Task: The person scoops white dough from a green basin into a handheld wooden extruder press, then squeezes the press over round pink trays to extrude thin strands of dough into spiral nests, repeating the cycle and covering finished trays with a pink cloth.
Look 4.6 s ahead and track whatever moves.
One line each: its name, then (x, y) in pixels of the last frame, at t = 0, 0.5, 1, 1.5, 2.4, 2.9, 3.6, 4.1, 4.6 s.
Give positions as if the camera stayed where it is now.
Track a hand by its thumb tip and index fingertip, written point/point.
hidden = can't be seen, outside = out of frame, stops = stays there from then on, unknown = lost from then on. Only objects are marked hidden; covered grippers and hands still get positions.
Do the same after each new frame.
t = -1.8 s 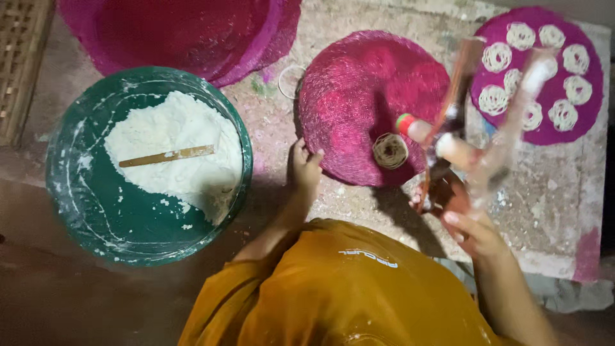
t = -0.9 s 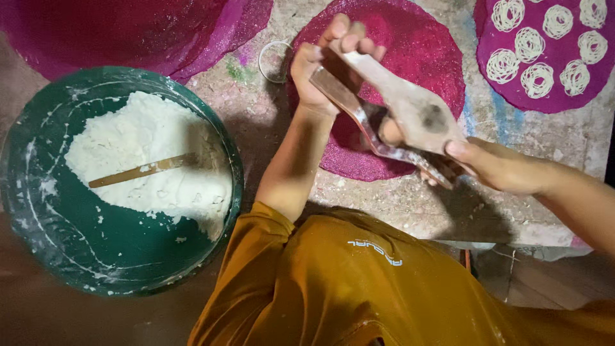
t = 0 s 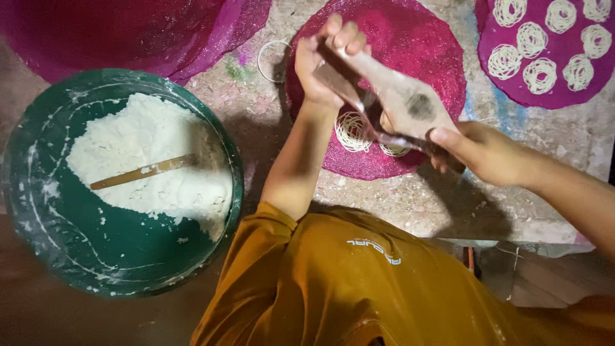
wooden dough extruder press: (396, 108) (394, 88) (405, 81) (343, 64) (340, 45) (344, 34) (336, 16) (329, 10) outside
left hand: (314, 38)/(329, 39) (324, 73)/(325, 59) (331, 131)/(328, 107) (234, 9)/(254, 13) outside (289, 52)/(298, 40) outside outside outside
right hand: (432, 132)/(437, 164) (432, 117)/(416, 129) (443, 111)/(424, 133) (389, 80)/(398, 109) (385, 60)/(396, 80) (383, 56)/(390, 72) (379, 29)/(392, 59) (367, 25)/(381, 51) (382, 10)/(399, 35)

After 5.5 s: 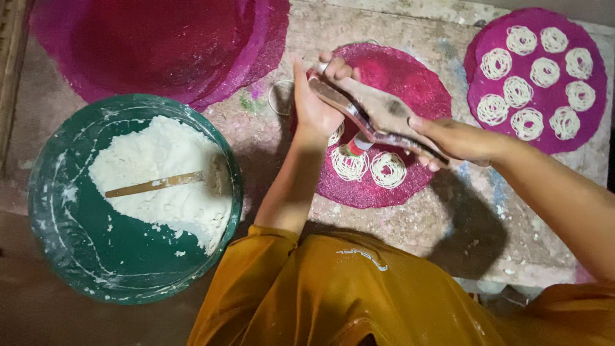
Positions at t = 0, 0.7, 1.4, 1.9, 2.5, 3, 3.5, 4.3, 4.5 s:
wooden dough extruder press: (377, 117) (379, 89) (393, 80) (423, 56) (265, 325) (172, 262) (107, 215) (119, 208) (96, 221)
left hand: (297, 58)/(325, 60) (307, 38)/(324, 56) (345, 59)/(371, 84) (346, 108)/(347, 69) (269, 299)/(270, 288) (135, 305)/(152, 282) (139, 225)/(128, 220) (146, 199)/(98, 189) (132, 214)/(70, 213)
right hand: (415, 116)/(419, 155) (410, 106)/(420, 116) (427, 101)/(435, 117) (438, 91)/(443, 91) (300, 331)/(317, 277) (247, 194)/(230, 189) (122, 247)/(72, 234) (145, 227)/(102, 241) (151, 195)/(112, 205)

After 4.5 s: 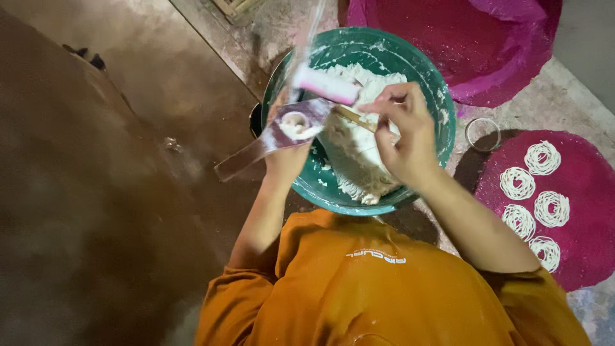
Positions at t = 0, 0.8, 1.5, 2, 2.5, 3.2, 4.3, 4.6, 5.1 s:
wooden dough extruder press: (298, 111) (289, 115) (290, 112) (290, 112) (291, 110) (301, 106) (329, 87) (334, 87) (345, 135)
flat wooden spatula: (360, 120) (344, 140) (373, 191) (336, 164) (328, 146) (390, 157) (380, 124) (363, 134) (351, 150)
left hand: (322, 126)/(291, 90) (307, 127)/(279, 99) (308, 124)/(284, 96) (308, 123)/(284, 96) (310, 123)/(286, 95) (320, 121)/(294, 86) (345, 111)/(339, 75) (345, 102)/(333, 56) (356, 157)/(365, 118)
right hand: (385, 127)/(364, 112) (372, 159)/(356, 145) (409, 200)/(391, 192) (360, 181)/(344, 165) (359, 170)/(345, 151) (426, 167)/(410, 152) (401, 150)/(395, 127) (388, 157)/(379, 129) (375, 164)/(374, 153)

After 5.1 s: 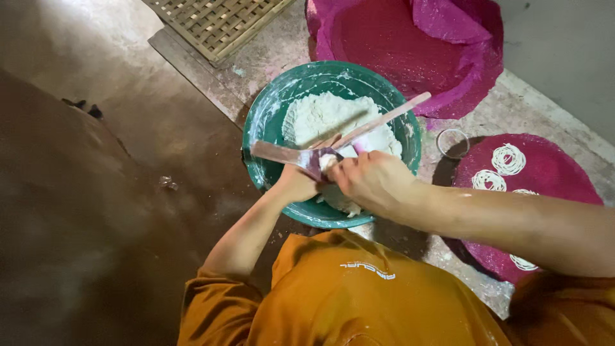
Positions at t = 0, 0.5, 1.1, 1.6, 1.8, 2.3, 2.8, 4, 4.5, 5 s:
wooden dough extruder press: (325, 156) (316, 147) (283, 112) (274, 92) (288, 97) (443, 214) (511, 252) (584, 265) (544, 248) (538, 238)
flat wooden spatula: (332, 168) (334, 153) (317, 150) (328, 158) (354, 132) stops
round dark pink mesh tray: (529, 207) (529, 207) (529, 207) (529, 207) (529, 207) (529, 207) (529, 207) (496, 198) (514, 197) (514, 197)
left hand: (337, 175)/(341, 138) (329, 164)/(328, 132) (301, 126)/(290, 103) (288, 109)/(262, 90) (303, 130)/(305, 113) (434, 235)/(439, 213) (483, 262)/(504, 239) (466, 137)/(457, 117) (522, 153)/(532, 171) (514, 153)/(519, 171)
right hand: (352, 179)/(351, 169) (370, 160)/(359, 154) (342, 170)/(328, 145) (358, 179)/(346, 156) (363, 152)/(368, 109) (505, 260)/(519, 229) (521, 315)/(513, 261) (609, 328)/(544, 303) (569, 293)/(538, 323) (557, 281)/(547, 315)

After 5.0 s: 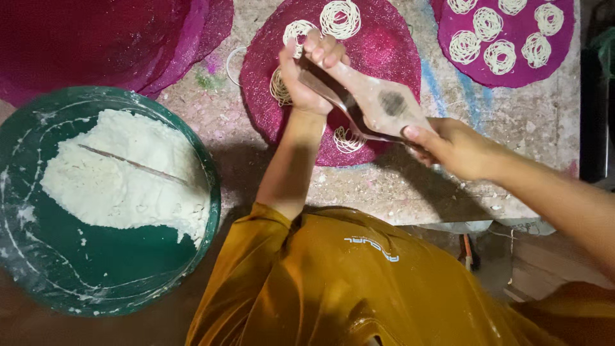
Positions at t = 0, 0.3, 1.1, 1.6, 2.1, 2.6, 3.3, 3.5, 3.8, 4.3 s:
wooden dough extruder press: (370, 106) (370, 112) (386, 83) (394, 86) (386, 65) (386, 53) (414, 43) (387, 60) (372, 29) (370, 26)
left hand: (291, 39)/(307, 57) (287, 49)/(304, 65) (332, 117)/(325, 87) (301, 5)/(334, 26) outside/(325, 22) outside/(329, 4) (346, 64)/(351, 44) outside outside outside
right hand: (407, 130)/(423, 157) (405, 136)/(421, 165) (418, 117)/(415, 130) (436, 99)/(436, 137) (422, 83)/(424, 102) (425, 74)/(429, 93) (447, 73)/(440, 102) (429, 72)/(427, 109) (406, 45)/(410, 69) (410, 41)/(417, 70)

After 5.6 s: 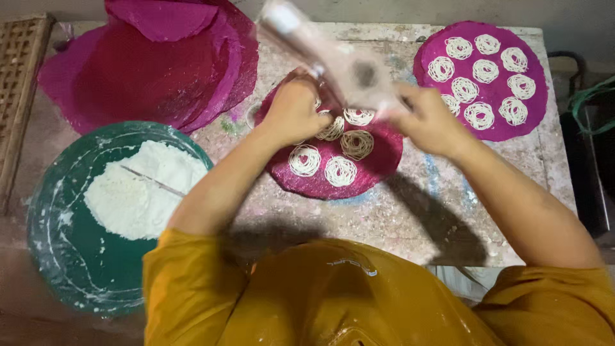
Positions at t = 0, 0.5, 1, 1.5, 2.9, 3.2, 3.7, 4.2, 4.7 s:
wooden dough extruder press: (346, 72) (225, 309) (166, 262) (118, 253) (100, 273) (99, 266) (109, 258) (111, 257) (109, 249)
flat wooden spatula: (154, 181) (154, 181) (154, 181) (154, 181) (154, 181) (155, 174) (152, 166) (178, 226) (201, 226)
left hand: (329, 113)/(330, 102) (230, 321)/(224, 331) (128, 297)/(138, 292) (153, 259)/(145, 256) (133, 263)/(113, 267) (138, 257)/(112, 267) (132, 252)/(108, 255) (132, 249)/(97, 253) (133, 243)/(97, 244)
right hand: (373, 115)/(378, 105) (274, 285)/(285, 260) (207, 193)/(194, 185) (213, 105)/(203, 93) (208, 109)/(205, 107) (190, 171)/(191, 157) (198, 160)/(192, 151) (224, 207)/(211, 202) (247, 188)/(235, 192)

